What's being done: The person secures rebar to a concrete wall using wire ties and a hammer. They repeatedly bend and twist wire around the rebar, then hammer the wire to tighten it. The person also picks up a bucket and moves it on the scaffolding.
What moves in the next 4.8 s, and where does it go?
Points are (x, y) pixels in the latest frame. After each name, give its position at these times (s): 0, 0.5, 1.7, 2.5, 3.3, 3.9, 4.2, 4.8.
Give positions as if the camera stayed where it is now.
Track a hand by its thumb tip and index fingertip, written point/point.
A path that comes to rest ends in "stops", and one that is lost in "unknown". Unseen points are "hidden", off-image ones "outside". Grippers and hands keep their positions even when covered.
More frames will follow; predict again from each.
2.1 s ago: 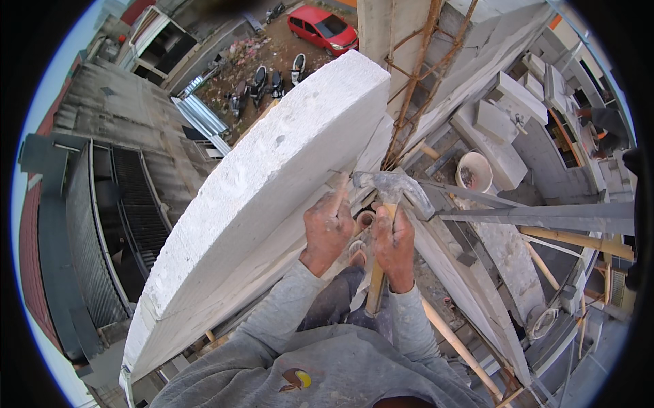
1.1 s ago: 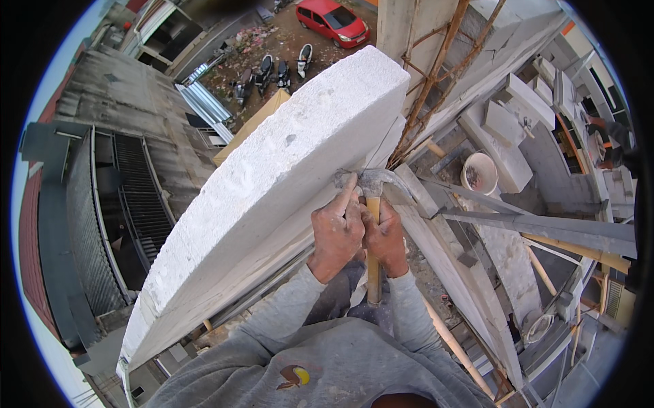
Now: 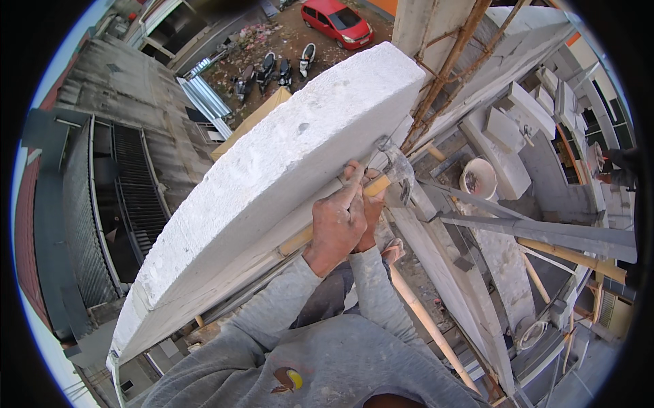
claw hammer with wooden handle: (372, 190) (392, 216) (411, 212) (404, 218) (401, 217) (386, 215) (391, 212) (377, 215)
left hand: (357, 197)/(361, 171) (351, 186)/(354, 167) (346, 185)/(347, 180) (341, 182)/(343, 179) (339, 184)/(340, 182) stops
right hand: (354, 178)/(361, 170) (390, 207)/(386, 199) (422, 202)/(402, 203) (405, 202)/(390, 207) (395, 202)/(383, 209) (380, 203)/(374, 210) (384, 201)/(376, 208) (373, 205)/(369, 209)

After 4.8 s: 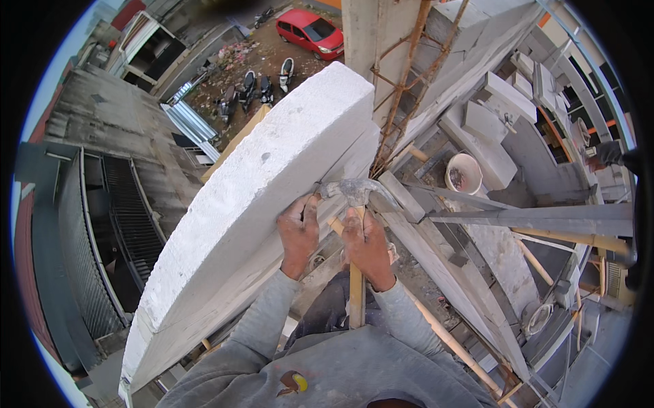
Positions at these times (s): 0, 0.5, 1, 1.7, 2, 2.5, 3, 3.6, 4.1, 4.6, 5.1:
claw hammer with wooden handle: (356, 224) (415, 271) (431, 302) (425, 323) (426, 325) (427, 322) (425, 327) (402, 337) (369, 350) (374, 344) (371, 353)
left hand: (313, 199)/(317, 195) (250, 277)/(221, 239) (216, 282)/(174, 229) (363, 47)/(341, 52) (354, 49)/(331, 55) outside outside outside outside outside outside
right hand: (350, 216)/(347, 220) (416, 253)/(417, 254) (424, 284)/(425, 288) (427, 300)/(421, 300) (428, 307)/(423, 308) (427, 307)/(420, 309) (419, 325)/(419, 326) (397, 331)/(395, 334) (362, 345)/(361, 346) (369, 337)/(368, 339) (372, 343)/(365, 343)

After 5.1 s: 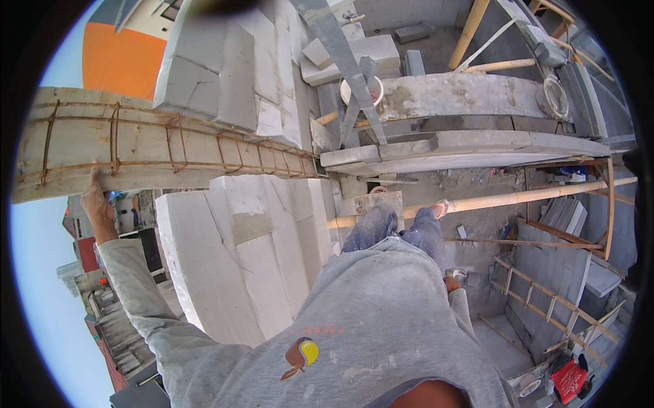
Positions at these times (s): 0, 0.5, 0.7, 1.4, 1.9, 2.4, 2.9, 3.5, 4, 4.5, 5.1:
claw hammer with wooden handle: (453, 282) (460, 279) (464, 279) (474, 275) (478, 265) (486, 223) (536, 87) (488, 19) (468, 33) (433, 36) (351, 43)
left hand: (96, 166)/(98, 171) (199, 101)/(176, 89) (308, 65)/(271, 51) (308, 51)/(288, 60) (338, 97)/(309, 100) (443, 30)/(431, 20) outside/(461, 1) (464, 55)/(455, 61) (481, 63)/(481, 69) (489, 73)/(488, 79) (466, 66)/(457, 80)
right hand: (445, 274)/(441, 279) (456, 272)/(449, 276) (459, 274)/(453, 278) (464, 276)/(465, 279) (472, 261)/(471, 267) (477, 222)/(478, 224) (531, 89)/(534, 93) (491, 26)/(486, 22) (477, 38)/(479, 38) (438, 37)/(439, 37) (361, 44)/(358, 41)

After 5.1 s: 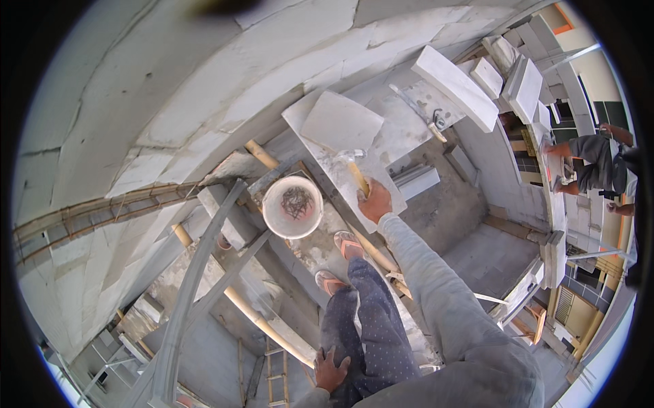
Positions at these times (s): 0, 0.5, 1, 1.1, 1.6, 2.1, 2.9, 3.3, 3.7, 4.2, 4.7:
claw hammer with wooden handle: (357, 175) (328, 270) (326, 308) (325, 307) (329, 295) (331, 282) (368, 170) (307, 213) stops
short cut concrete block: (340, 124) (340, 124) (355, 138) (381, 149) (415, 151) (397, 140) stops
long concrete block: (342, 166) (342, 166) (342, 166) (342, 166) (342, 166) (342, 166) (342, 166) (342, 166) (347, 162) (360, 188) (413, 209)
left hand: (350, 358)/(334, 344) (345, 277)/(342, 284) (340, 322)/(335, 318) (340, 321)/(335, 318) (342, 315)/(337, 312) (342, 296)/(337, 298) (347, 254)/(351, 258) (343, 239)/(348, 239) (346, 211)/(356, 209) (374, 242)/(370, 243) (369, 200)/(372, 197)
right hand: (358, 194)/(366, 183) (361, 174)/(371, 173) (387, 139)/(387, 141) (413, 152)/(410, 154) (437, 158)/(438, 161) (403, 171)/(410, 171) (370, 185)/(369, 176) (320, 216)/(321, 208) (405, 187)/(402, 188) (427, 227)/(428, 226) (472, 189)/(469, 184)

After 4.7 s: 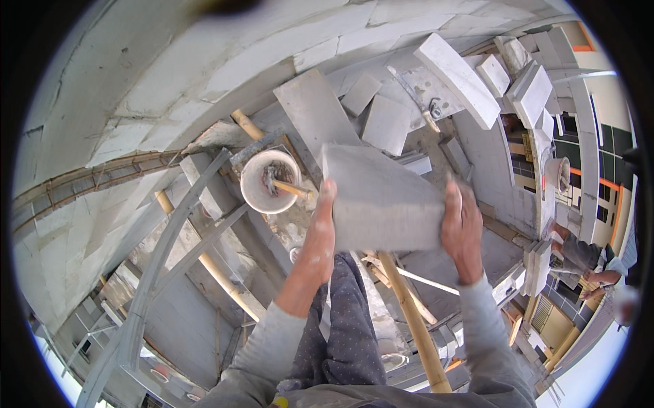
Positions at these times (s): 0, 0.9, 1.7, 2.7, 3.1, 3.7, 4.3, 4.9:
long concrete block: (383, 199) (384, 189) (373, 158) (319, 361) (299, 325) (303, 287) (318, 279) (313, 243)
left hand: (331, 184)/(342, 181) (335, 155)/(350, 157) (326, 149)/(319, 162) (302, 385)/(314, 368) (314, 356)/(328, 344) (339, 319)/(345, 309) (356, 313)/(366, 303) (348, 282)/(358, 283)
right hand: (452, 186)/(452, 179) (414, 168)/(406, 162) (402, 125)/(392, 136) (334, 329)/(333, 317) (303, 309)/(305, 280) (310, 292)/(302, 264) (323, 285)/(327, 259) (314, 241)/(314, 217)

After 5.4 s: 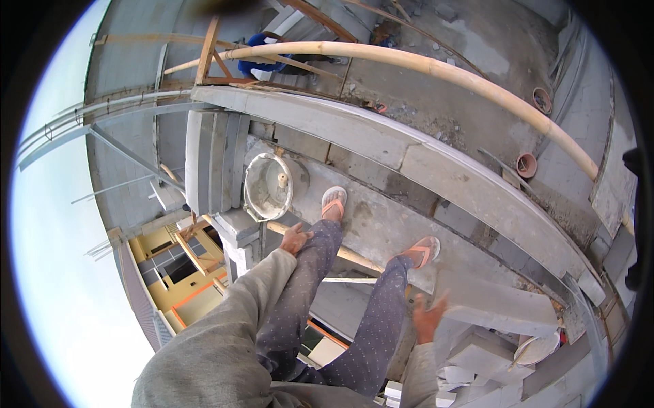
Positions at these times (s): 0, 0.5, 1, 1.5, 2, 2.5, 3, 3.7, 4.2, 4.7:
white mortar bucket: (273, 185) (276, 189) (275, 184) (402, 299) (477, 407) (474, 365) (485, 341) (479, 333) stops
trowel with wooden handle: (281, 182) (281, 182) (281, 182) (371, 268) (450, 355) hidden hidden (459, 315) (464, 343) (450, 318)
left hand: (310, 230)/(301, 223) (262, 212)/(269, 217) (254, 189)/(262, 194) (350, 334)/(335, 332) outside (452, 395)/(454, 383) (468, 376)/(469, 363) (470, 324)/(481, 316) (421, 318)/(446, 306) (425, 321)/(447, 307)
right hand: (417, 298)/(449, 291) (369, 273)/(388, 256) (317, 250)/(334, 245) (365, 307)/(383, 307) (433, 385)/(432, 386) (441, 349)/(440, 350) (461, 338)/(463, 340) (460, 330)/(464, 331) (465, 356)/(465, 355) (443, 334)/(445, 333)

